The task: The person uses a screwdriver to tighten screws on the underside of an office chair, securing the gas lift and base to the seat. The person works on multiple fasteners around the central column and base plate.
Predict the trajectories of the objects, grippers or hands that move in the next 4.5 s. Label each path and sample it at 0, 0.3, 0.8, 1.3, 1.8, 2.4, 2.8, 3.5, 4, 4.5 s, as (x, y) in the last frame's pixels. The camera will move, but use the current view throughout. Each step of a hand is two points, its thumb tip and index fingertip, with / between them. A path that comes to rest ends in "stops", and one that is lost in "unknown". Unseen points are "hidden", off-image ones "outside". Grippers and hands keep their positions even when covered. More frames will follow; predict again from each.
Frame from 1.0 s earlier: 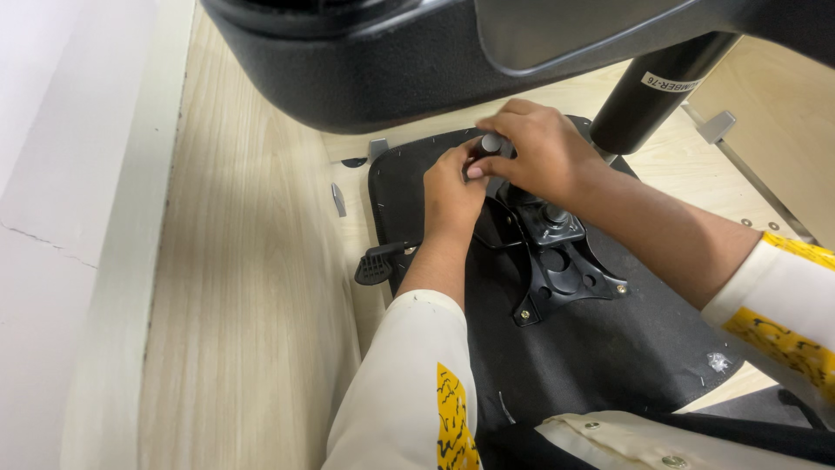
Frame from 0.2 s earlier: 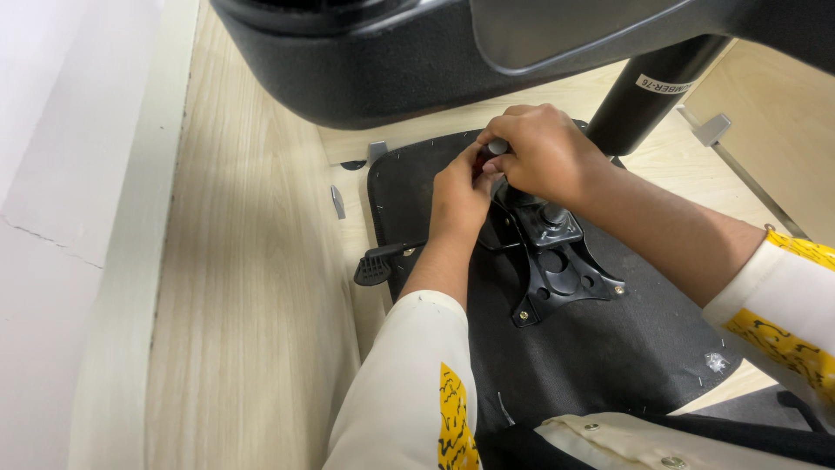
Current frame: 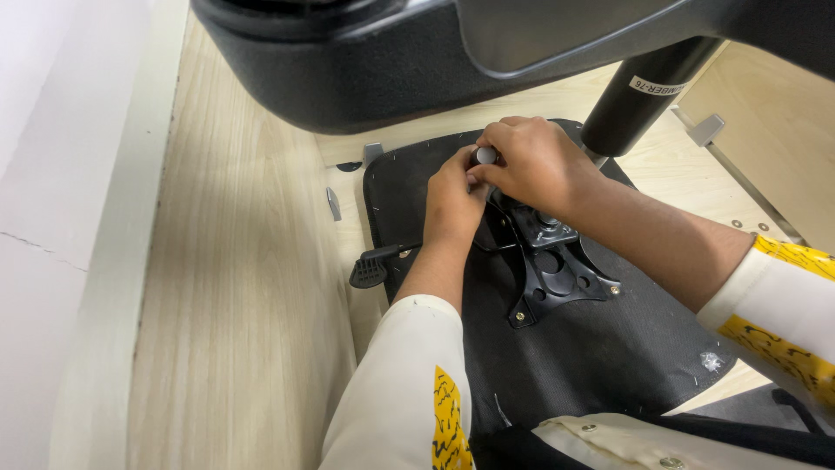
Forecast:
left hand: (488, 171)/(486, 149) (487, 173)/(484, 146) (481, 172)/(479, 148) (487, 174)/(483, 150) (451, 217)/(450, 190) (483, 234)/(478, 224) (483, 235)/(477, 227) (484, 233)/(475, 231) (479, 234)/(476, 230) (476, 232)/(474, 231)
right hand: (474, 172)/(489, 151) (476, 178)/(477, 154) (486, 171)/(483, 140) (480, 180)/(474, 135) (490, 126)/(492, 124) (492, 126)/(495, 125) (490, 125)/(494, 123) (480, 131)/(493, 113) (495, 128)/(481, 112) (489, 128)/(484, 108)

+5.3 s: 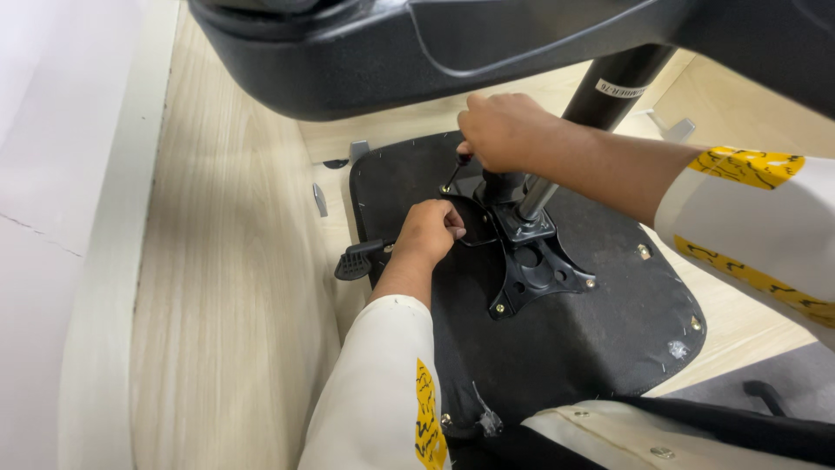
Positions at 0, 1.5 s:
right hand: (467, 151)/(486, 136) (470, 157)/(504, 152)

